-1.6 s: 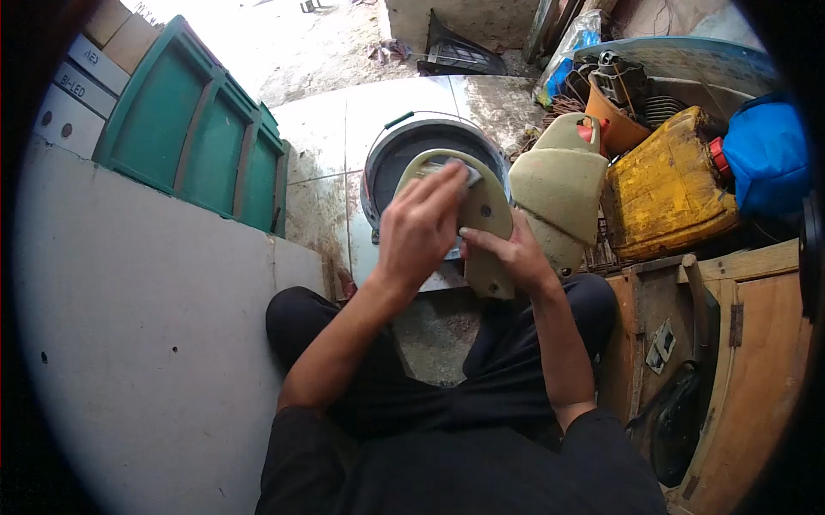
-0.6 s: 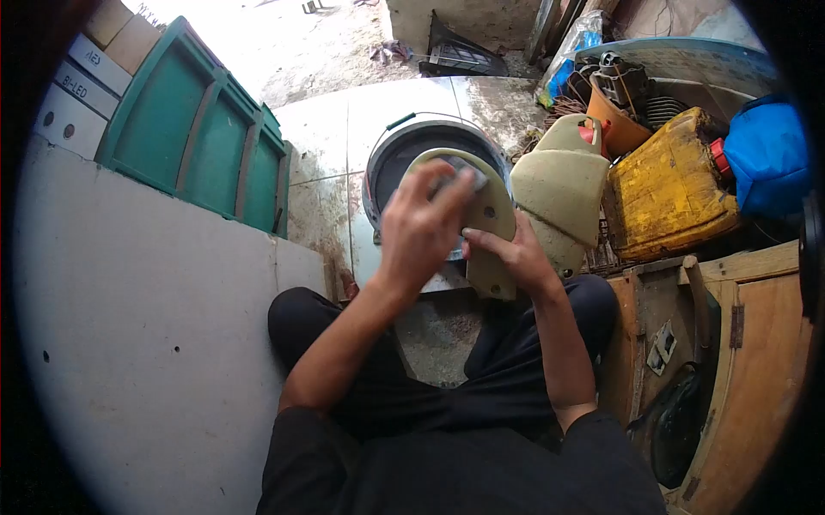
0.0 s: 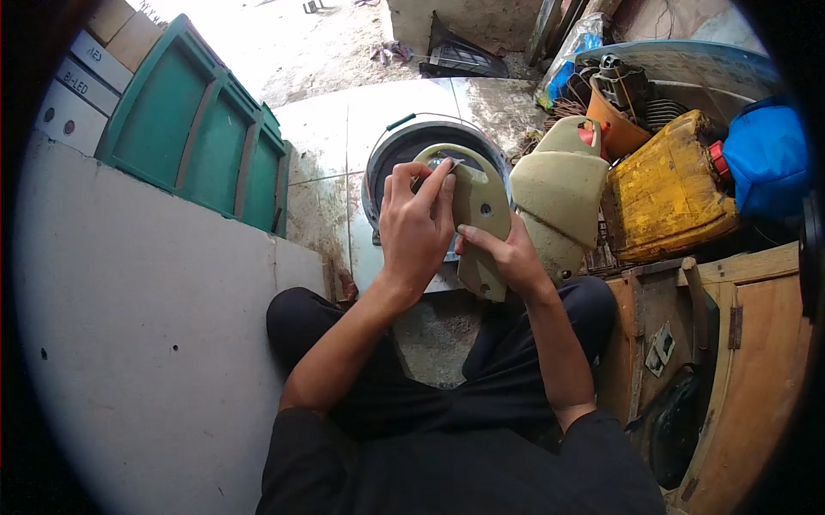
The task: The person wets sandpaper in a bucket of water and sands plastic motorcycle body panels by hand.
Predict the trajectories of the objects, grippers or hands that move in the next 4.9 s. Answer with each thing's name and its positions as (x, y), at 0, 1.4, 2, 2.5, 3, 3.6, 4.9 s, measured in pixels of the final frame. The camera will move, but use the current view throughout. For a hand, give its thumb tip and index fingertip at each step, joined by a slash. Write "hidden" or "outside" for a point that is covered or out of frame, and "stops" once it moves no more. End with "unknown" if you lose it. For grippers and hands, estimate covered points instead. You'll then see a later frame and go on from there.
small beige U-shaped plastic panel with holes: (467, 202) (473, 203) (473, 203) (475, 201) (492, 197) (494, 191) (473, 193)
folded piece of grey sandpaper: (446, 169) (459, 174) (454, 169) (460, 174) (481, 191) (450, 172) (492, 194)
left hand: (451, 186)/(446, 165) (463, 195)/(468, 174) (458, 188)/(461, 167) (455, 194)/(464, 168) (467, 206)/(473, 178) (445, 189)/(458, 163) (494, 216)/(505, 196)
right hand: (465, 230)/(460, 220) (462, 230)/(459, 219) (466, 231)/(464, 219) (471, 229)/(466, 218) (550, 186)/(494, 185) (554, 186)/(497, 187) (538, 187)/(482, 191)

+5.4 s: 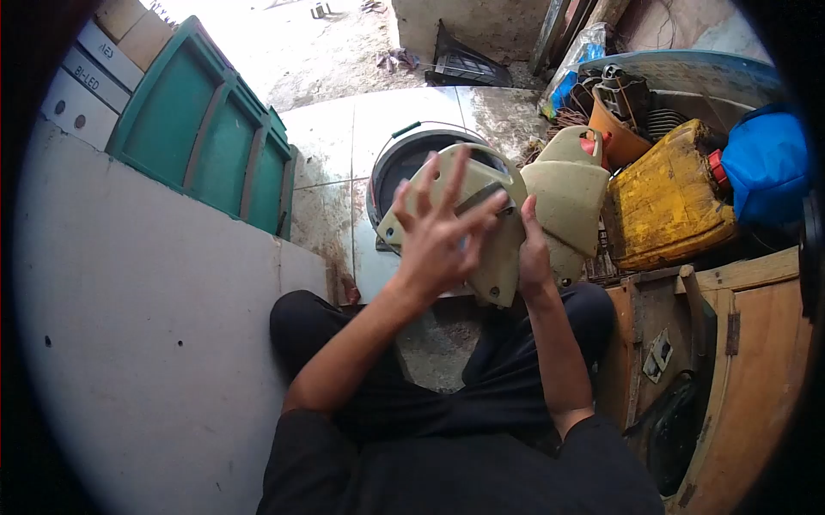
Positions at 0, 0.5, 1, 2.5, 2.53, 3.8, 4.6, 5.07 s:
small beige U-shaped plastic panel with holes: (477, 200) (478, 205) (484, 204) (477, 205) (478, 204) (471, 207) (469, 192) (478, 228)
folded piece of grey sandpaper: (487, 201) (489, 206) (464, 189) (497, 214) (495, 212) (446, 176) (390, 155) (426, 139)
left hand: (485, 222)/(496, 196) (476, 219)/(495, 198) (464, 203)/(475, 182) (486, 221)/(497, 200) (476, 212)/(484, 191) (454, 192)/(451, 167) (386, 160)/(393, 169) (420, 145)/(420, 138)
right hand: (536, 191)/(483, 186) (522, 193)/(485, 193) (530, 194)/(492, 195) (530, 195)/(492, 192) (531, 196)/(493, 193) (519, 200)/(482, 200) (534, 191)/(486, 185) (542, 188)/(463, 190)

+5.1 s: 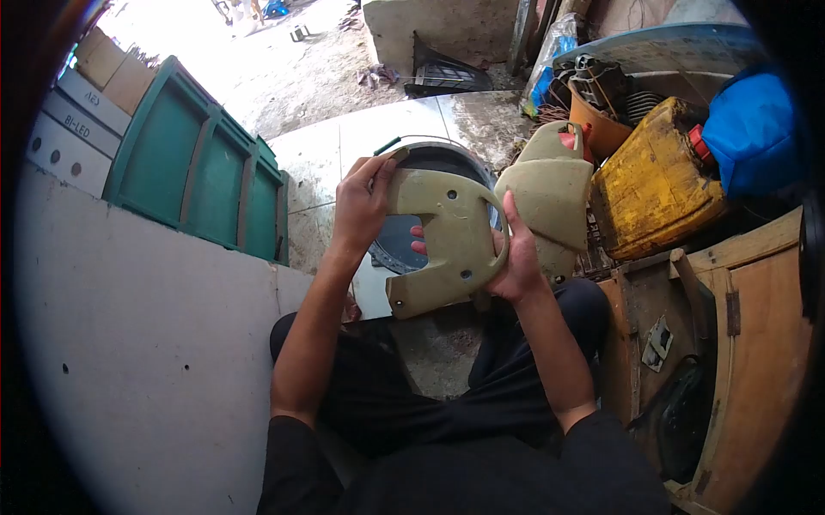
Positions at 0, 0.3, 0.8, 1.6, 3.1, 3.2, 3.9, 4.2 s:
folded piece of grey sandpaper: (396, 157) (391, 169) (421, 176) (440, 190) (462, 207) (416, 182) (459, 193) (454, 187)
left hand: (390, 164)/(391, 156) (397, 179)/(392, 167) (413, 213)/(422, 169) (417, 221)/(436, 181) (429, 220)/(452, 190) (404, 210)/(419, 177) (442, 230)/(456, 186) (452, 233)/(465, 189)
right hand: (513, 190)/(436, 202) (497, 194)/(434, 206) (487, 200)/(437, 204) (474, 212)/(437, 212) (504, 217)/(444, 226) (501, 214)/(440, 222) (507, 203)/(445, 209) (512, 196)/(455, 201)

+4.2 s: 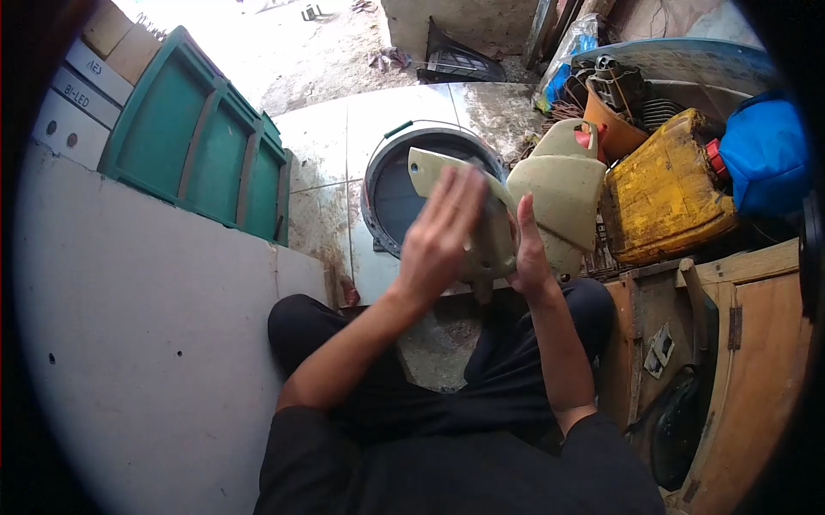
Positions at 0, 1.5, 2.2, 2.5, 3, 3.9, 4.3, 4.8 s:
folded piece of grey sandpaper: (474, 176) (467, 175) (483, 189) (482, 187) (482, 189) (439, 164) (397, 160) (415, 204)
left hand: (467, 224)/(487, 179) (468, 224)/(486, 182) (470, 222)/(478, 176) (471, 225)/(484, 182) (459, 230)/(487, 183) (425, 205)/(438, 154) (394, 171)/(399, 147) (418, 207)/(410, 199)
right hand: (534, 190)/(472, 190) (527, 194)/(472, 192) (524, 194)/(470, 193) (521, 194)/(467, 194) (526, 193)/(474, 189) (512, 194)/(459, 199) (521, 184)/(468, 190) (527, 173)/(477, 184)

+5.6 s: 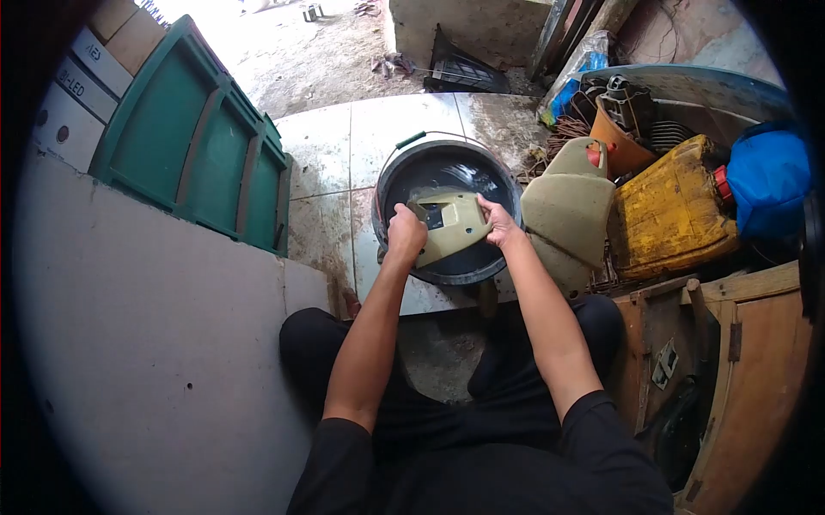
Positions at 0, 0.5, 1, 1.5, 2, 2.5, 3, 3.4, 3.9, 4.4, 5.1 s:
small beige U-shaped plastic panel with holes: (455, 221) (447, 229) (449, 237) (448, 222) (450, 224) (438, 219) (445, 215) (459, 208) (467, 191) (474, 181) (475, 206)
folded piece of grey sandpaper: (416, 212) (428, 216) (438, 224) (424, 210) (423, 212) (425, 213) (426, 204) (435, 213) (437, 204) (437, 193) (430, 173)
left hand: (415, 222)/(403, 213) (432, 217)/(426, 220) (438, 219)/(436, 221) (416, 199)/(413, 203) (419, 202)/(415, 206) (422, 207)/(419, 212) (417, 195)/(416, 201) (428, 217)/(424, 217) (439, 206)/(429, 201) (433, 197)/(427, 190) (433, 177)/(422, 163)
right hand: (478, 189)/(459, 197) (457, 203)/(466, 199) (444, 214)/(454, 210) (459, 195)/(454, 198) (460, 196)/(458, 198) (439, 213)/(451, 200) (458, 206)/(471, 217) (474, 190)/(472, 198) (481, 180)/(476, 181) (479, 176)/(483, 163) (504, 186)/(485, 184)

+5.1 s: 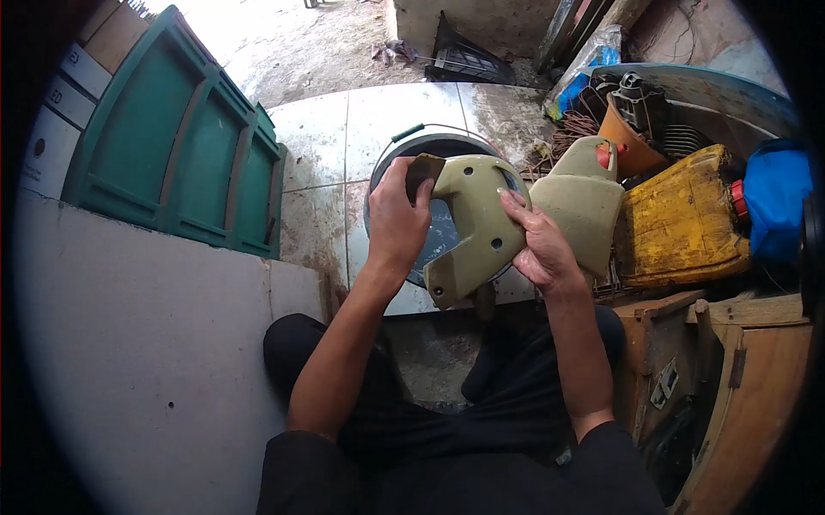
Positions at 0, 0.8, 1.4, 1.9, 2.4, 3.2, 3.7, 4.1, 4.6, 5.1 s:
small beige U-shaped plastic panel with holes: (474, 212) (489, 220) (491, 221) (477, 227) (473, 232) (484, 226) (487, 226) (481, 229) (481, 231) (486, 223)
folded piece of grey sandpaper: (424, 174) (464, 182) (443, 170) (420, 161) (417, 163) (425, 160) (434, 161) (423, 156) (428, 157) (439, 162)
left hand: (427, 179)/(416, 163) (465, 201)/(466, 171) (471, 197)/(445, 157) (481, 196)/(439, 146) (465, 185)/(423, 150) (456, 177)/(414, 151) (464, 178)/(411, 147) (457, 167)/(410, 143) (459, 171)/(418, 143) (475, 183)/(427, 150)
right hand: (508, 192)/(486, 187) (535, 179)/(489, 185) (544, 180)/(500, 180) (520, 197)/(484, 196) (499, 212)/(479, 206) (514, 211)/(491, 203) (521, 211)/(497, 202) (514, 215)/(491, 206) (503, 217)/(484, 211) (510, 210)/(488, 204)

